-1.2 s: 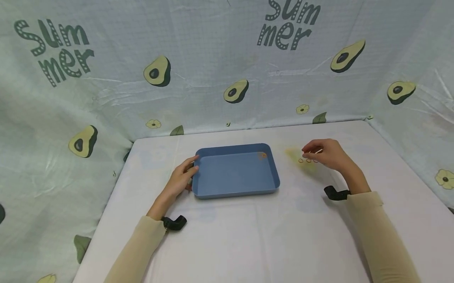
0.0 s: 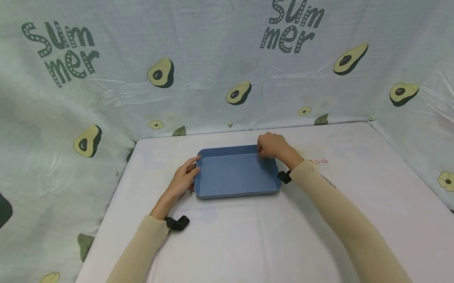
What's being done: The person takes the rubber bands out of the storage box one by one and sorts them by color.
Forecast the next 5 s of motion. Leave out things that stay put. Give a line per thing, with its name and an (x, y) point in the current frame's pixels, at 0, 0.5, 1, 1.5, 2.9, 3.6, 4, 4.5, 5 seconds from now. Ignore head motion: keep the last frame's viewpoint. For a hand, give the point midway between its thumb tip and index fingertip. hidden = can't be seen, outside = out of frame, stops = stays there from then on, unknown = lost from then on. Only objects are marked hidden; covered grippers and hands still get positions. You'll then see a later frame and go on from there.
yellow rubber band: hidden hidden (262, 160) (262, 157) (307, 169) stops
right hand: (257, 156) (258, 159) (258, 160) (259, 157) (305, 170) (303, 169) (301, 166) (285, 161) (264, 150)

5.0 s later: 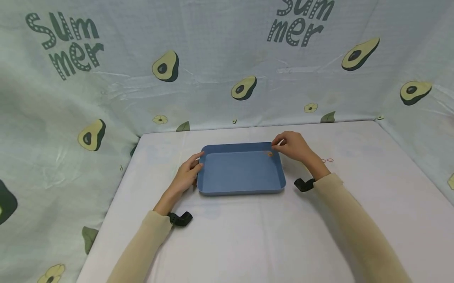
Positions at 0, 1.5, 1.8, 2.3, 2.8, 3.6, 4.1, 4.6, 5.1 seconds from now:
yellow rubber band: hidden (270, 155) (271, 154) (287, 150) (315, 155) (320, 167) stops
right hand: (269, 147) (266, 154) (270, 152) (285, 149) (312, 154) (318, 165) stops

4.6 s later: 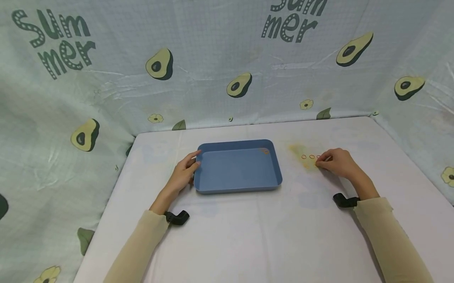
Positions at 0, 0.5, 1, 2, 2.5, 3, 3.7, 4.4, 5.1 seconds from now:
right hand: (314, 163) (312, 162) (302, 160) (262, 150) stops

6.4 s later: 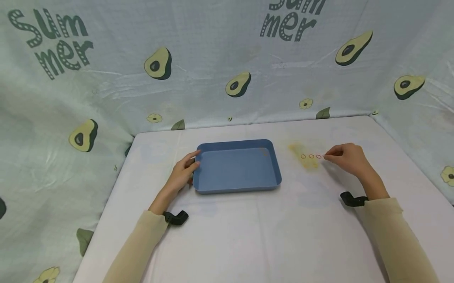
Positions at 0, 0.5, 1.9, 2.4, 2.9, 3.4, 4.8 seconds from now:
right hand: (321, 157) (322, 163) (322, 164) (322, 164) (322, 164) (322, 163) (263, 148)

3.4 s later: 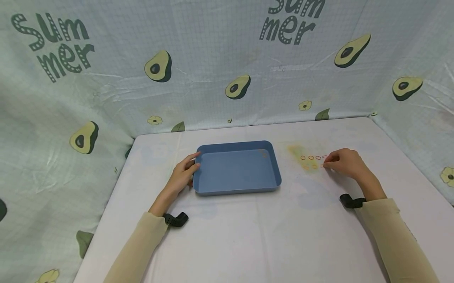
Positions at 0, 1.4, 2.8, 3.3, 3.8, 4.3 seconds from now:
orange rubber band: hidden hidden (266, 153) (270, 149) (286, 150) (318, 154)
right hand: (322, 165) (263, 150) (262, 153) (267, 147) (284, 149) (315, 152)

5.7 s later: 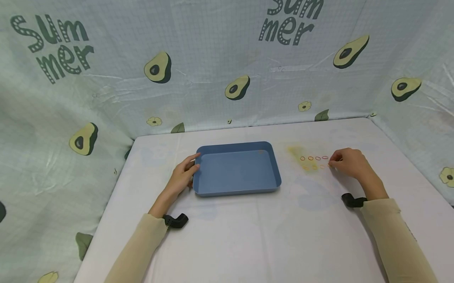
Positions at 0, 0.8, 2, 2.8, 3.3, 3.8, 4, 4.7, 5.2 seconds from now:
right hand: (327, 163) (327, 164) (316, 156) (273, 147) (261, 148) (258, 153) stops

